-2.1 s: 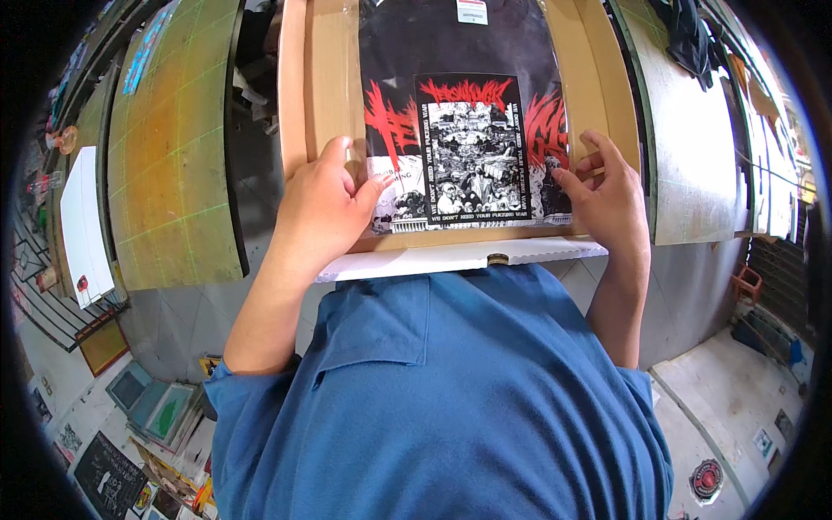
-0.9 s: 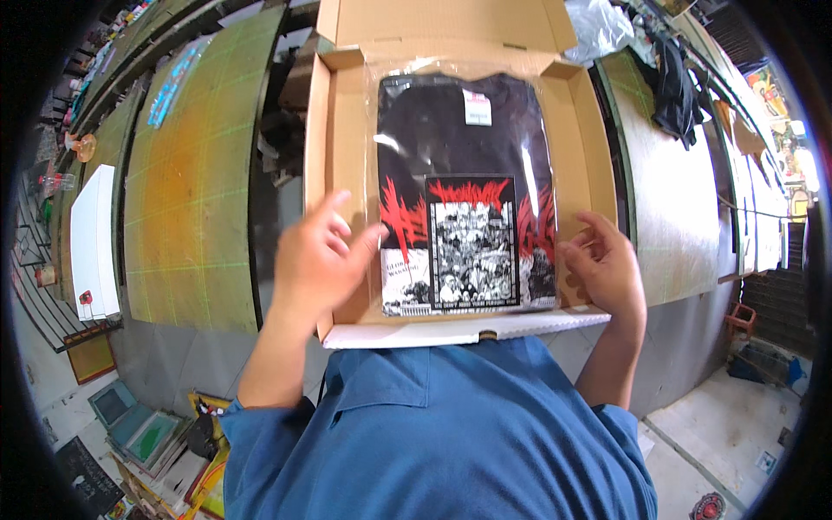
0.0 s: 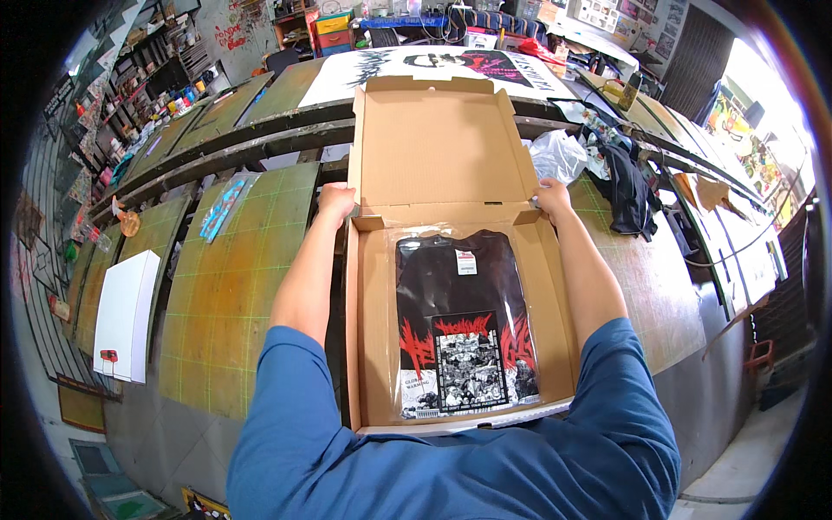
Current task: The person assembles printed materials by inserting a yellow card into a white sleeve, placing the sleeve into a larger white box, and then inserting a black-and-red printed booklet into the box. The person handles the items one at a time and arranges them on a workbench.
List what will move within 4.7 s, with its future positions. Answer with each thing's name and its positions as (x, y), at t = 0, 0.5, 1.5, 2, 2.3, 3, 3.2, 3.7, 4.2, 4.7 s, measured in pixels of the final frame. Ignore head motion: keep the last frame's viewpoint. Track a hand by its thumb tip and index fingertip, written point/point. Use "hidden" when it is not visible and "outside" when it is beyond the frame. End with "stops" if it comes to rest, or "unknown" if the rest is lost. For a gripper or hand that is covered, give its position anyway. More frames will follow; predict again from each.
white cardboard box with hinged lid: (458, 286) (464, 277) (472, 275) (472, 326) (467, 345) (462, 342) (466, 342) (465, 348) (466, 341) (463, 351)
left hand: (354, 189)/(356, 193) (351, 194)/(348, 176) (328, 206)/(347, 203) (300, 287)/(347, 273) (313, 409)/(332, 342) (390, 422)/(329, 381) (391, 422)/(332, 383) (370, 428)/(329, 386) (374, 423)/(333, 386) (361, 415)/(335, 384)
right hand: (538, 189)/(537, 184) (554, 189)/(554, 178) (553, 233)/(553, 217) (582, 278)/(581, 250) (609, 313)/(605, 286) (572, 402)/(609, 354) (566, 401)/(602, 357) (587, 406)/(602, 356) (578, 399)/(602, 356) (594, 400)/(597, 363)

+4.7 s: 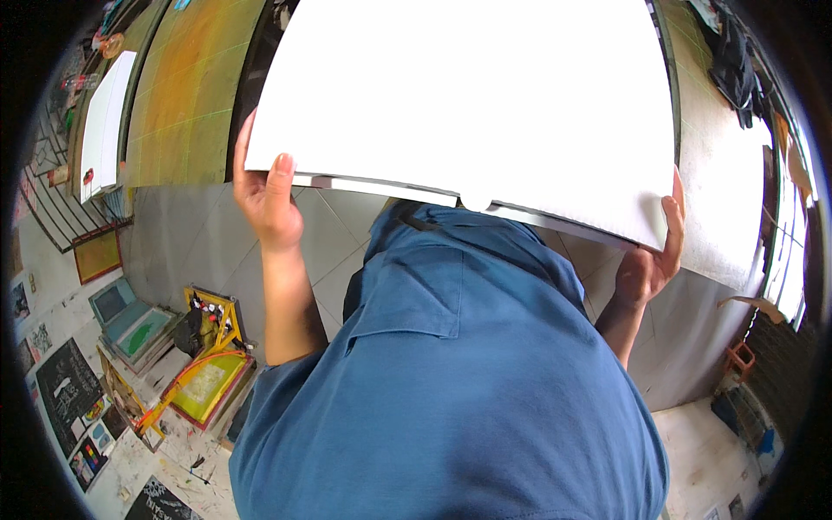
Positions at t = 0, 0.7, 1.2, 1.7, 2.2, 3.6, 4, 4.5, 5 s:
white cardboard box with hinged lid: (468, 88) (472, 93) (475, 86) (474, 83) (500, 51) outside outside outside hidden
left hand: (283, 155)/(260, 112) (261, 159)/(269, 118) (274, 158)/(272, 118) (275, 157)/(274, 115) (281, 163)/(288, 114) (546, 262)/(541, 251) (641, 326)/(637, 314) (666, 317)/(663, 309) (685, 299)/(682, 291)
right hand: (644, 250)/(665, 196) (652, 221)/(658, 185) (644, 218)/(639, 194) (645, 217)/(638, 193) (622, 277)/(643, 264) (530, 412)/(527, 409) (551, 422)/(548, 421) (605, 416)/(601, 415) (668, 390)/(665, 389)

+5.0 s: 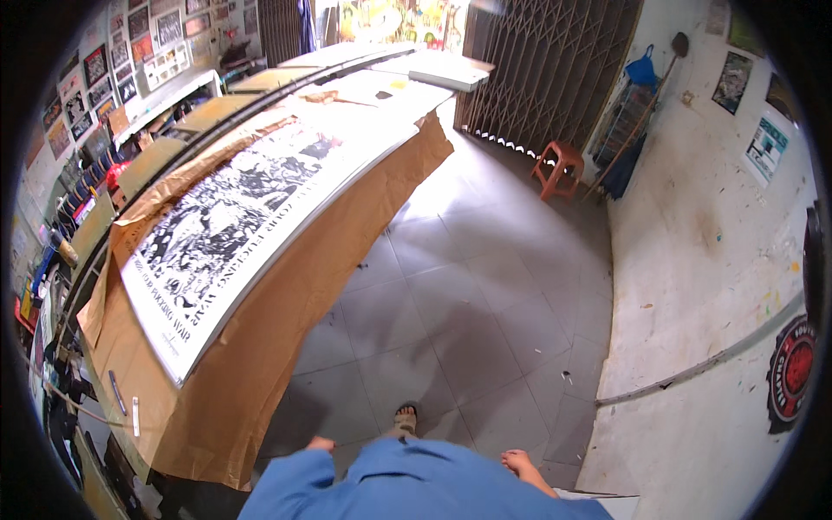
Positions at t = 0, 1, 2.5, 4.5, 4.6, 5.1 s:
printed sticker with yellow backing: hidden (409, 78) (413, 73) outside outside hidden
left hand: (336, 441)/(330, 439) (470, 161)/(465, 163) (417, 85)/(412, 81) outside outside unknown
right hand: (502, 456)/(502, 455) (511, 243)/(513, 244) (472, 181)/(470, 184) outside outside outside

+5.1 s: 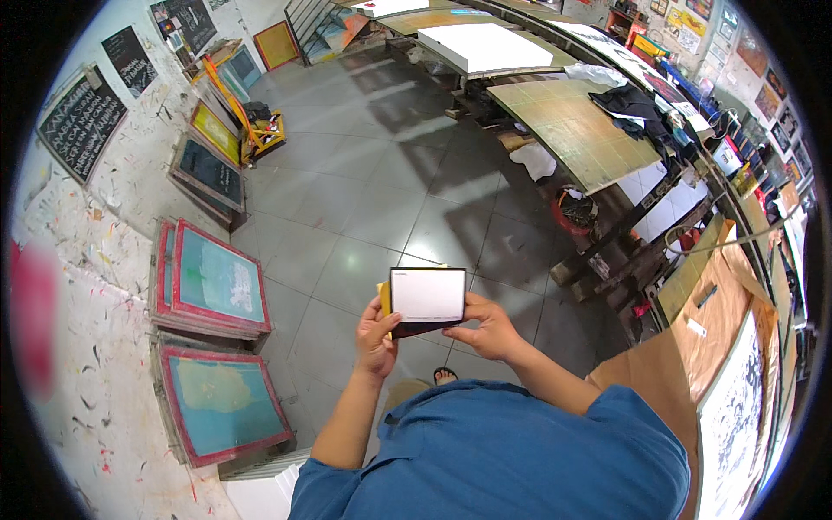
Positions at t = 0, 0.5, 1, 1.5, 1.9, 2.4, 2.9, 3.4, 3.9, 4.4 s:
printed sticker with yellow backing: (425, 299) (361, 164) (398, 90) (393, 53) (412, 46) (466, 52) (492, 58) (491, 54) (490, 35) (443, 62)
left hand: (398, 318)/(391, 293) (339, 176)/(343, 164) (344, 104)/(351, 106) (346, 65)/(351, 71) (387, 44)/(392, 46) (420, 33)/(425, 33) (422, 43)/(424, 27) (424, 46)/(426, 31) (428, 33)/(429, 18) (430, 22)/(431, 8)
right hand: (445, 335)/(441, 318) (380, 183)/(376, 175) (406, 103)/(403, 94) (401, 60)/(400, 55) (409, 50)/(412, 47) (448, 61)/(460, 58) (477, 67)/(484, 61) (477, 62)/(486, 57) (469, 47)/(474, 41) (430, 66)/(436, 65)

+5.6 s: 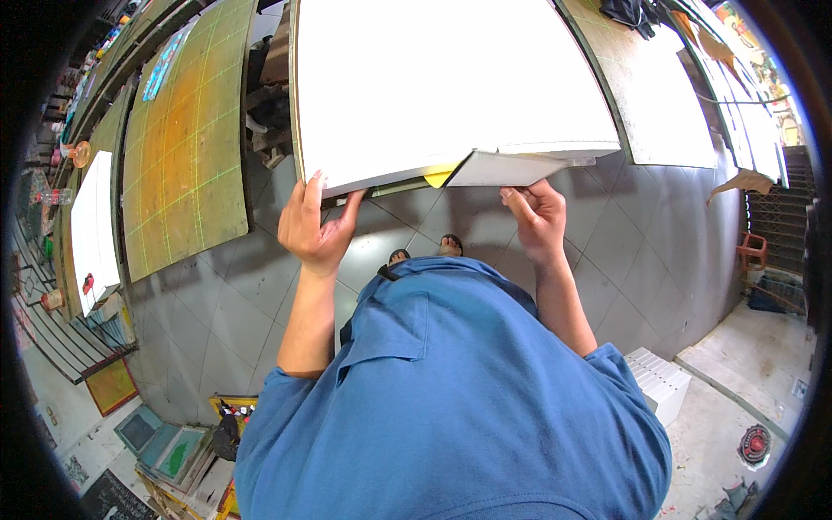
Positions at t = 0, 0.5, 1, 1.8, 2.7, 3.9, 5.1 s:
white cardboard box with hinged lid: (442, 81) (442, 81) (441, 81) (439, 78) (441, 80) (440, 79) (429, 59)
printed sticker with yellow backing: (491, 169) (486, 194) (478, 189) (488, 201) (481, 198) (483, 188) (475, 137)
left hand: (357, 185)/(320, 171) (355, 190)/(319, 177) (347, 193)/(317, 179) (343, 194)/(318, 181) (347, 195)/(320, 183) (343, 195)/(314, 183) (457, 181)/(470, 149)
right hand: (506, 195)/(503, 180) (505, 192)/(506, 177) (505, 193)/(504, 174) (508, 190)/(506, 175) (508, 190)/(502, 174) (509, 185)/(508, 172) (497, 187)/(494, 146)

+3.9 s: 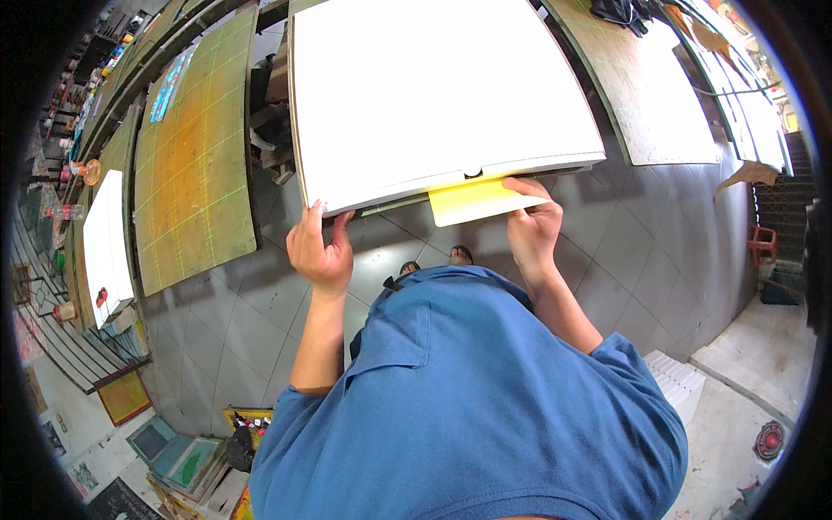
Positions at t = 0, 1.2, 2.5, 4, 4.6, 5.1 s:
white cardboard box with hinged lid: (437, 94) (424, 78) stops
printed sticker with yellow backing: (481, 200) (467, 151) stops
red utility knife: (101, 298) (101, 298) (101, 298) (115, 284) (135, 213) (201, 181)
left hand: (346, 212)/(317, 201) (454, 194)/(464, 162) (338, 164)/(289, 155) (102, 282)/(106, 292) (158, 203)/(164, 203) (213, 195)/(213, 200)
right hand: (507, 196)/(506, 182) (493, 198)/(487, 158) (490, 143)/(513, 105) (543, 128)/(549, 86) (530, 138)/(536, 104) (497, 146)/(515, 107)

